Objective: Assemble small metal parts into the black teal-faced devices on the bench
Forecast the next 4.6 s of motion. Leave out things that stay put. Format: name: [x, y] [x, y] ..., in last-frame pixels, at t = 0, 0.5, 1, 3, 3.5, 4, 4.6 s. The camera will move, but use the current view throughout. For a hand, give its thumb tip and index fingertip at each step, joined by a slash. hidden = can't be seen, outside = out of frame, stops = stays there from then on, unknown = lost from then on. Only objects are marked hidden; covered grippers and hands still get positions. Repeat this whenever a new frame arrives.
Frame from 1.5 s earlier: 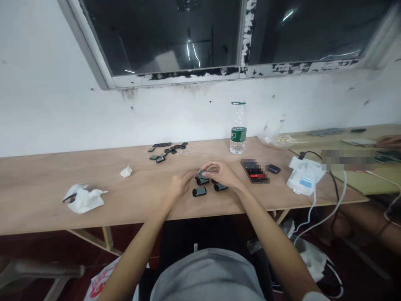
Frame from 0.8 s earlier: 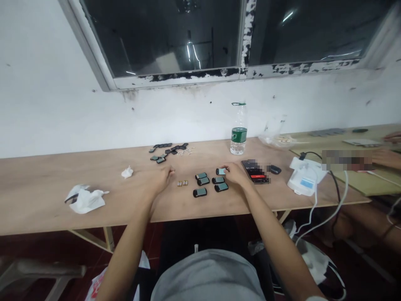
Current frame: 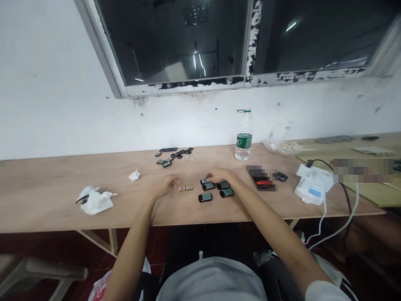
left hand: [172, 185]/[182, 181] [181, 180]/[185, 184] [197, 181]/[206, 175] [164, 182]/[177, 176] [174, 181]/[182, 181] [173, 175]/[175, 175] [180, 188]/[181, 182]
right hand: [209, 181]/[204, 181] [207, 174]/[206, 172] [208, 179]/[206, 175] unknown

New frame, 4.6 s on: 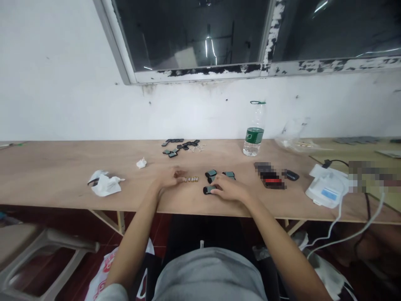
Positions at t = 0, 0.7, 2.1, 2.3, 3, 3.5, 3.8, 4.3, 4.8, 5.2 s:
black teal-faced device: [209, 190] [210, 177] [209, 192] stops
black teal-faced device: [232, 187] [232, 187] [232, 187] [232, 186] [231, 189] [228, 185] [229, 185] [227, 184] [213, 174] [214, 174]
small metal part: hidden hidden hidden [183, 178] [182, 178] [183, 180] [184, 179] [183, 180] [206, 176] [207, 175]
left hand: [185, 179]/[186, 173] [197, 175]/[200, 172] [185, 184]/[188, 177] [182, 182]/[185, 176] [181, 183]/[183, 181] [181, 182]/[184, 181] [181, 182]/[185, 183] [181, 183]/[185, 182] [205, 180]/[210, 179] [208, 177]/[211, 172]
right hand: [212, 191]/[212, 191] [212, 179]/[212, 177] [224, 179]/[225, 183] [235, 184]/[235, 183] [234, 194]/[234, 187] [232, 185]/[229, 183] [232, 185]/[228, 184] [229, 183]/[226, 181] [216, 172]/[214, 172] [215, 172]/[213, 171]

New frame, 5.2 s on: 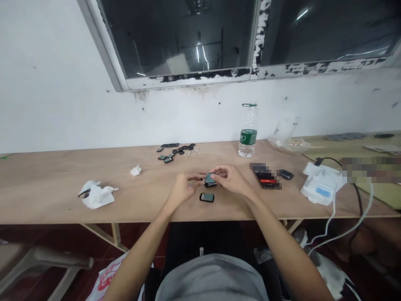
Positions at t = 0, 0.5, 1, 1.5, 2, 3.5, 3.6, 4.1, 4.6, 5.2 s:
black teal-faced device: [225, 182] [225, 182] [225, 182] [225, 183] [224, 184] [207, 175] [207, 178] [227, 189] hidden hidden
black teal-faced device: [210, 179] [224, 189] [226, 197] stops
small metal part: [204, 180] [220, 191] [221, 197] [221, 197] [221, 197] hidden hidden hidden hidden hidden
small metal part: hidden hidden hidden hidden [185, 183] [203, 175] [203, 178] [223, 189] hidden hidden
left hand: [204, 181]/[207, 177] [203, 191]/[205, 183] [204, 194]/[205, 190] [184, 188]/[185, 183] [184, 186]/[186, 183] [206, 179]/[204, 172] [207, 182]/[204, 174] [193, 184]/[191, 178] [191, 188]/[190, 185] [198, 184]/[199, 184]
right hand: [211, 176]/[209, 175] [225, 188]/[224, 186] [229, 183]/[231, 184] [230, 186]/[232, 184] [228, 185]/[232, 185] [209, 176]/[210, 173] [208, 179]/[210, 175] [229, 186]/[229, 186] [214, 182]/[212, 183] [212, 188]/[209, 183]

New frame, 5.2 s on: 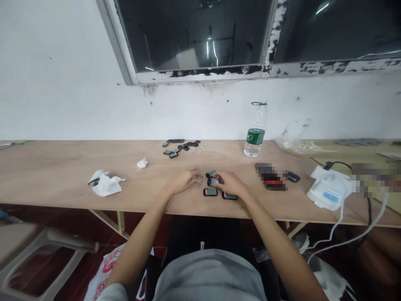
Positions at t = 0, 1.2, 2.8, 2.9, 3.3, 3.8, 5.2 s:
black teal-faced device: hidden hidden [230, 171] [229, 169] [217, 173] [214, 172] [228, 177]
small metal part: hidden hidden hidden hidden hidden [210, 172] [225, 177]
left hand: [202, 180]/[203, 180] [210, 184]/[209, 177] [196, 181]/[198, 177] [195, 181]/[197, 178] [203, 177]/[206, 175] [211, 175]/[213, 173] [199, 184]/[199, 180]
right hand: [215, 185]/[213, 180] [211, 179]/[209, 174] [231, 174]/[230, 172] [228, 171]/[228, 169] [219, 172]/[216, 168] [215, 171]/[213, 169] [231, 177]/[228, 177]

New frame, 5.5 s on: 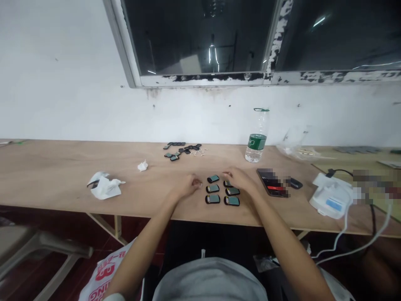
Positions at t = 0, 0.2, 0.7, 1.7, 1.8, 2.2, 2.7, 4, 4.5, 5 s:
black teal-faced device: [213, 179] [212, 179] [213, 175] [220, 173] [218, 175] [213, 180] stops
small metal part: [203, 182] [204, 180] [208, 175] [215, 173] [213, 175] [209, 180] stops
left hand: [202, 187]/[202, 183] [201, 186]/[202, 185] [205, 177]/[209, 174] [213, 186]/[213, 179] [213, 190]/[215, 186] [208, 187]/[211, 186] [189, 162]/[176, 175] [193, 171]/[195, 166] [188, 179]/[196, 170] [195, 171]/[196, 172]
right hand: [222, 177]/[220, 177] [213, 180]/[213, 181] [213, 173]/[212, 172] [219, 172]/[219, 172] [218, 173]/[217, 174] [213, 178]/[213, 179] [259, 157]/[264, 169] [243, 173]/[241, 165] [239, 172]/[235, 170] [233, 181]/[232, 184]

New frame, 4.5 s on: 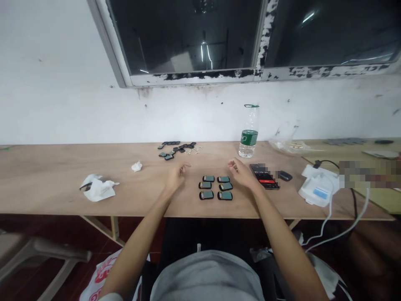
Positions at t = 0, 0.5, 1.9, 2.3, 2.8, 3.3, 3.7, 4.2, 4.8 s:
black teal-faced device: [224, 179] [223, 179] [210, 174] [211, 173] [212, 173] [223, 177] [223, 177] hidden hidden
black teal-faced device: [226, 186] [226, 186] [226, 186] [226, 186] [226, 186] [226, 186] [225, 186] [222, 178] [216, 175]
small metal part: [219, 179] [219, 179] [205, 174] [206, 173] [196, 170] [190, 180] [191, 180] hidden hidden
left hand: [182, 177]/[190, 168] [188, 169]/[190, 170] [204, 177]/[209, 171] [198, 175]/[209, 170] [193, 171]/[198, 171] [189, 182]/[194, 178] [187, 177]/[191, 177] [204, 179]/[207, 178] [202, 179]/[214, 173]
right hand: [232, 168]/[228, 166] [226, 177]/[225, 180] [209, 173]/[209, 172] [210, 171]/[210, 170] [214, 172]/[216, 171] [226, 175]/[225, 177] [228, 188]/[224, 185] [222, 182]/[223, 178] [214, 176]/[214, 172]

